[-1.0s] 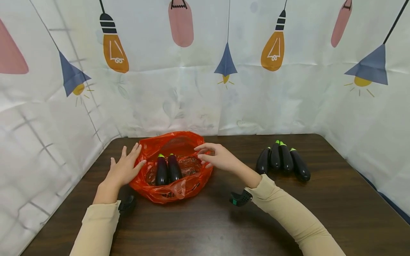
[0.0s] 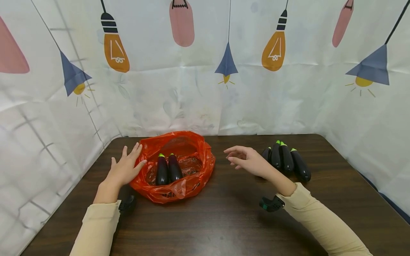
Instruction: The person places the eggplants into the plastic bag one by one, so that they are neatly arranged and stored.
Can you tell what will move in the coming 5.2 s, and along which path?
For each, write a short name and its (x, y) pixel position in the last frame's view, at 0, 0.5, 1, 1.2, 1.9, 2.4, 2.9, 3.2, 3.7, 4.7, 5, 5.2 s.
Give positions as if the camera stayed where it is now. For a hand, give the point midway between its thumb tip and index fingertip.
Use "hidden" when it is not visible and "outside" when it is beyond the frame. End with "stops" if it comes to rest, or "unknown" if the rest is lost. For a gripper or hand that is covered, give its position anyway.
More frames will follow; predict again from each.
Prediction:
dark purple eggplant with green stem: (301, 166) (301, 166) (301, 166) (301, 166) (301, 166) (301, 166) (301, 166) (302, 166) (302, 165) (306, 161) (304, 158) (300, 157)
right hand: (220, 157) (240, 156) (263, 152) (271, 150) (290, 150) (298, 155) (297, 157) (296, 160) (296, 160) (300, 155) (297, 152) (293, 151)

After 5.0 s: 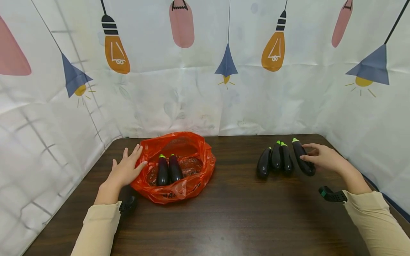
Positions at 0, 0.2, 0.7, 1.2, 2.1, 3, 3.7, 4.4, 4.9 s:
dark purple eggplant with green stem: (304, 158) (299, 157) (291, 157) (279, 156) (251, 157) (224, 155) (206, 155) (194, 155) (187, 154)
right hand: (298, 153) (293, 151) (285, 151) (274, 152) (245, 153) (217, 152) (198, 152) (186, 151) (178, 150)

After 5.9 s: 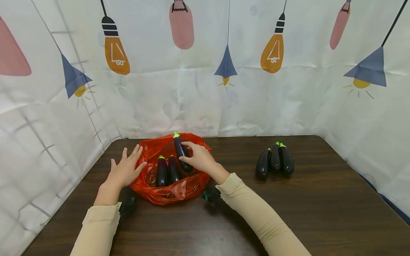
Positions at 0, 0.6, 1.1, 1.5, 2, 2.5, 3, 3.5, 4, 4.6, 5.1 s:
dark purple eggplant with green stem: (183, 153) (181, 159) (182, 162) (183, 164) stops
right hand: (173, 151) (171, 160) (174, 162) (175, 164) (175, 166) (175, 166) (175, 166) (174, 163) (178, 159) (198, 156) (227, 152)

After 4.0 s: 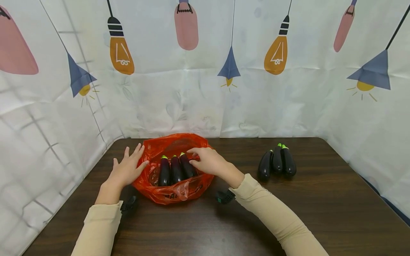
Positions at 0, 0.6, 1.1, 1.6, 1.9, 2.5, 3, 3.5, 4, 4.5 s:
right hand: (181, 159) (201, 156) (230, 152) (254, 150) (266, 149) (281, 149) (287, 152) (288, 155) stops

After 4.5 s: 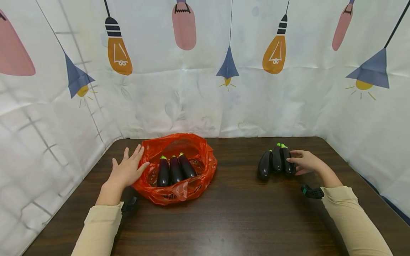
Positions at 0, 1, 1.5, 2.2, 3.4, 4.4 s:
dark purple eggplant with green stem: (288, 161) (292, 159) (295, 160) (300, 159) (284, 153) (262, 152)
right hand: (286, 157) (291, 156) (295, 156) (300, 155) (283, 147) (259, 145)

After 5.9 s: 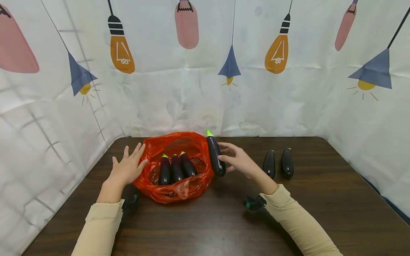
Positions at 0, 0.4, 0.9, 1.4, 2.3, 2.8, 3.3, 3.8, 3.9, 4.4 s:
dark purple eggplant with green stem: (215, 154) (202, 159) (188, 160) (177, 160) (165, 165) (162, 166) (158, 166) stops
right hand: (212, 151) (199, 155) (184, 156) (172, 156) (159, 159) (150, 161) (146, 163) (142, 164) stops

